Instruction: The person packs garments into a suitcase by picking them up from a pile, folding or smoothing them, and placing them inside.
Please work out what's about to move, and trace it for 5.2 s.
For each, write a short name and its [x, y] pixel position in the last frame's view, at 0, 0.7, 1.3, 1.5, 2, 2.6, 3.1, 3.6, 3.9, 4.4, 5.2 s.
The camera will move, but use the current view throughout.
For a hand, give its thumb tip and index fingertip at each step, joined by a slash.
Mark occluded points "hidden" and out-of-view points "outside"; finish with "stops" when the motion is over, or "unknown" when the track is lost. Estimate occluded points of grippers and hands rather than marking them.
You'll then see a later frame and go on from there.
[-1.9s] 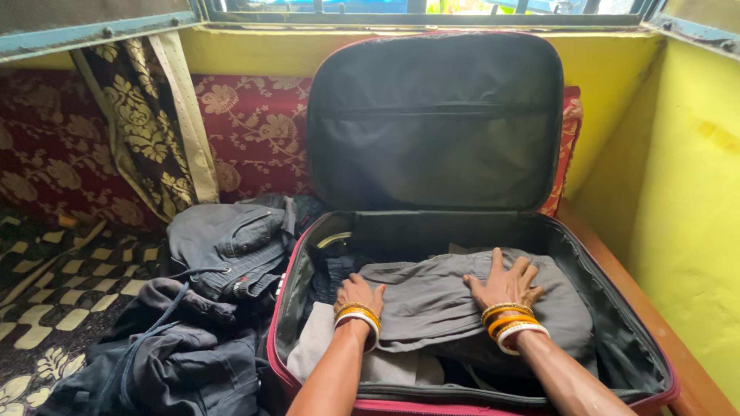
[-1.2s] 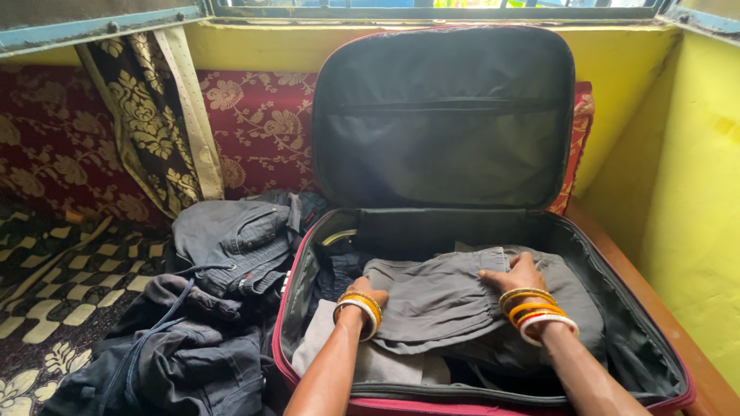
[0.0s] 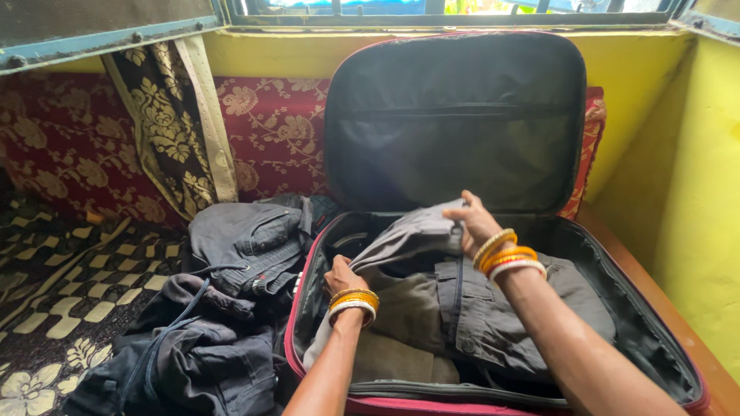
grey trousers: [472, 300] [482, 311] [479, 311] [482, 311] [484, 313] [481, 312] [478, 313] [477, 312] [478, 313] stops
left hand: [350, 269]/[349, 263] [352, 267]/[358, 267] [417, 292]/[412, 272] [405, 291]/[395, 276] [395, 303]/[374, 276] [413, 307]/[403, 287] [412, 306]/[401, 286] unknown
right hand: [446, 210]/[464, 189] [426, 296]/[438, 258] [401, 343]/[392, 323] [401, 327]/[392, 314] [415, 294]/[417, 270] [465, 287]/[469, 278] [440, 335]/[439, 318] [469, 326]/[469, 294] [514, 291]/[507, 273] [497, 288]/[485, 284] [549, 275]/[525, 256]

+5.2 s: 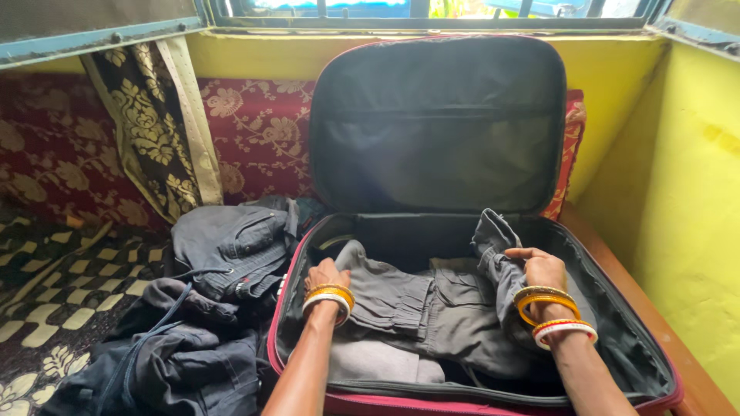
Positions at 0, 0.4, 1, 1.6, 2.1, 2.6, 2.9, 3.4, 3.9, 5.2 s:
grey trousers: [465, 312] [454, 305] [492, 306] [495, 301] [491, 301] [468, 295] [464, 296] [472, 298] stops
left hand: [347, 272]/[332, 270] [321, 220]/[311, 219] [436, 221]/[426, 212] [500, 285]/[496, 282] [489, 350]/[481, 296] [432, 309]/[397, 268] [395, 277]/[376, 288] [404, 272]/[389, 296] [395, 277]/[384, 285] [389, 275]/[386, 274]
right hand: [530, 270]/[507, 252] [557, 244]/[535, 223] [606, 243]/[585, 215] [616, 244]/[592, 217] [583, 237]/[560, 217] [461, 274]/[451, 260] [461, 290]/[445, 280] [417, 312]/[416, 296] [421, 310]/[421, 302] [435, 328]/[426, 322]

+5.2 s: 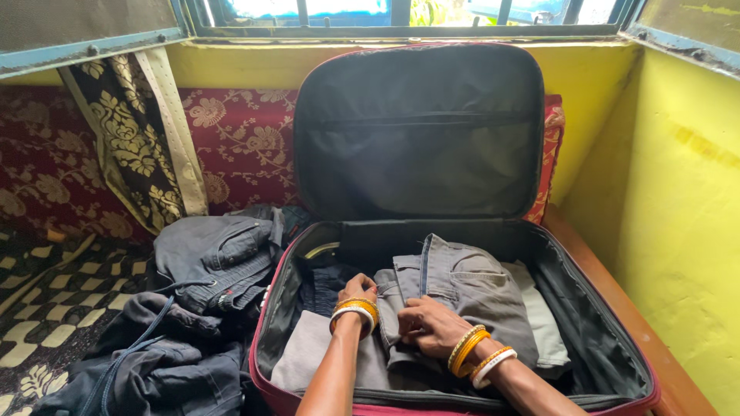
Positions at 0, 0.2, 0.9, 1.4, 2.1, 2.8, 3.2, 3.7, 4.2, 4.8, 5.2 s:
grey trousers: [456, 310] [456, 312] [457, 312] [455, 313] [454, 314] [447, 315] [442, 317] [447, 320] stops
left hand: [374, 289]/[372, 288] [371, 283]/[368, 285] [393, 286]/[385, 273] [396, 317]/[378, 277] [384, 287]/[375, 283] [379, 294]/[361, 280] [336, 350]/[351, 302] [405, 281]/[365, 279] [385, 282]/[359, 264] [426, 309]/[402, 282] [427, 310]/[398, 282]
right hand: [419, 341]/[409, 336] [405, 344]/[409, 336] [407, 285]/[407, 273] [397, 264]/[402, 262] [401, 306]/[401, 286] [457, 283]/[443, 258] [436, 264]/[419, 266] [393, 337]/[389, 317] [425, 278]/[430, 257] [430, 295]/[434, 270] [464, 287]/[476, 264]

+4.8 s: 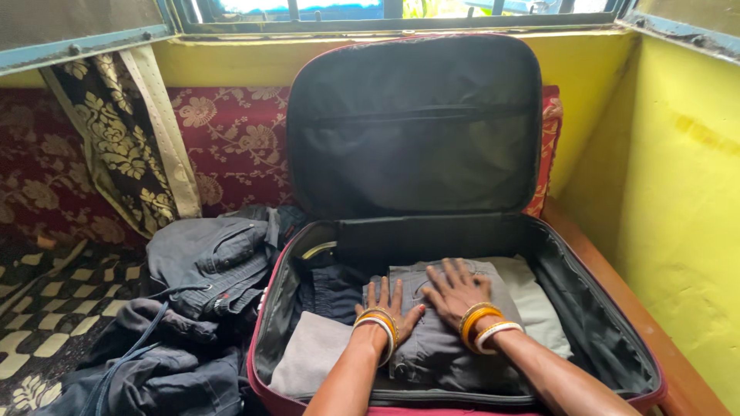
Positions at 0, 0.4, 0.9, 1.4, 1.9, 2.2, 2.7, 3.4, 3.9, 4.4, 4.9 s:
left hand: [424, 307]/[399, 279] [425, 307]/[395, 280] [440, 307]/[425, 277] [436, 310]/[403, 276] [421, 297]/[392, 274] [459, 361]/[449, 295] [449, 318]/[432, 287] [425, 314]/[413, 281] [429, 313]/[410, 278] [429, 318]/[408, 278] [434, 318]/[407, 281]
right hand: [427, 292]/[431, 267] [461, 283]/[473, 260] [433, 298]/[431, 269] [461, 276]/[476, 257] [439, 295]/[439, 270] [441, 299]/[435, 271] [444, 292]/[450, 265] [424, 302]/[422, 275] [457, 281]/[477, 266] [432, 299]/[434, 284] [440, 289]/[455, 264]

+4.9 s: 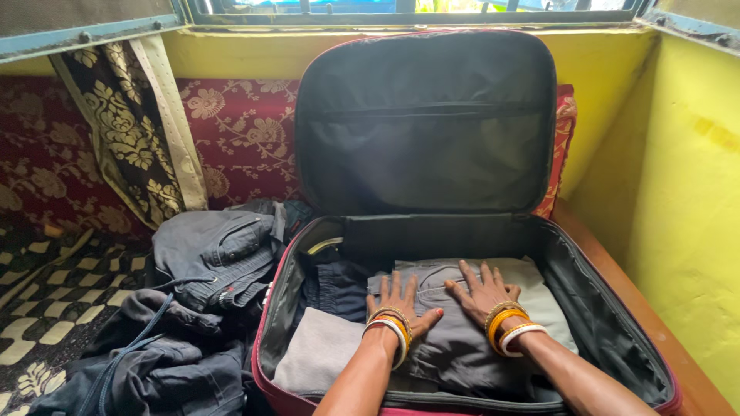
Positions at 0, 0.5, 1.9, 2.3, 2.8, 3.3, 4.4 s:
grey trousers: [451, 322] [451, 322] [451, 322] [451, 322] [451, 322] [451, 322] [462, 304]
left hand: [441, 314]/[414, 276] [449, 306]/[433, 273] [445, 307]/[419, 270] [444, 306]/[418, 270] [418, 291]/[385, 272] unknown
right hand: [447, 285]/[463, 260] [445, 287]/[461, 261] [438, 291]/[439, 265] [439, 289]/[441, 264] [471, 273]/[486, 261] [429, 294]/[428, 267] [476, 264]/[500, 241]

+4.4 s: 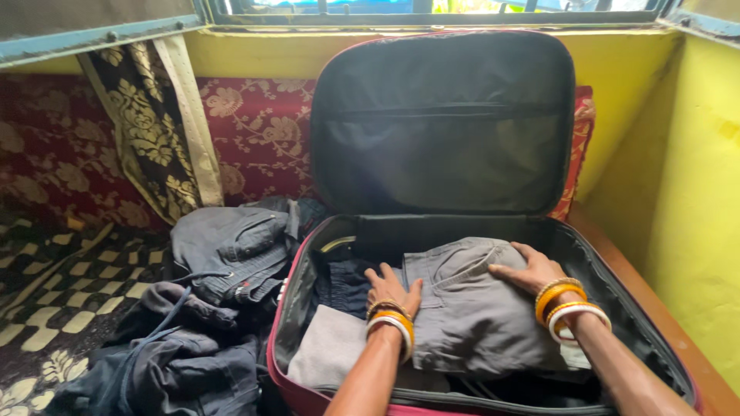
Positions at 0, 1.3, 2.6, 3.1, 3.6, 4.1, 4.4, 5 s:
grey trousers: [476, 306] [463, 320] stops
left hand: [422, 284]/[384, 270] [451, 301]/[422, 273] [449, 304]/[449, 275] [443, 290]/[430, 277] [439, 293]/[422, 272] [480, 318]/[462, 278] [475, 336]/[454, 287] [447, 313]/[426, 280]
right hand: [490, 267]/[515, 244] [469, 268]/[476, 251] [462, 303]/[465, 275] [467, 286]/[480, 268] [460, 296]/[477, 269] [470, 341]/[454, 296] [464, 315]/[472, 279] [457, 324]/[477, 281]

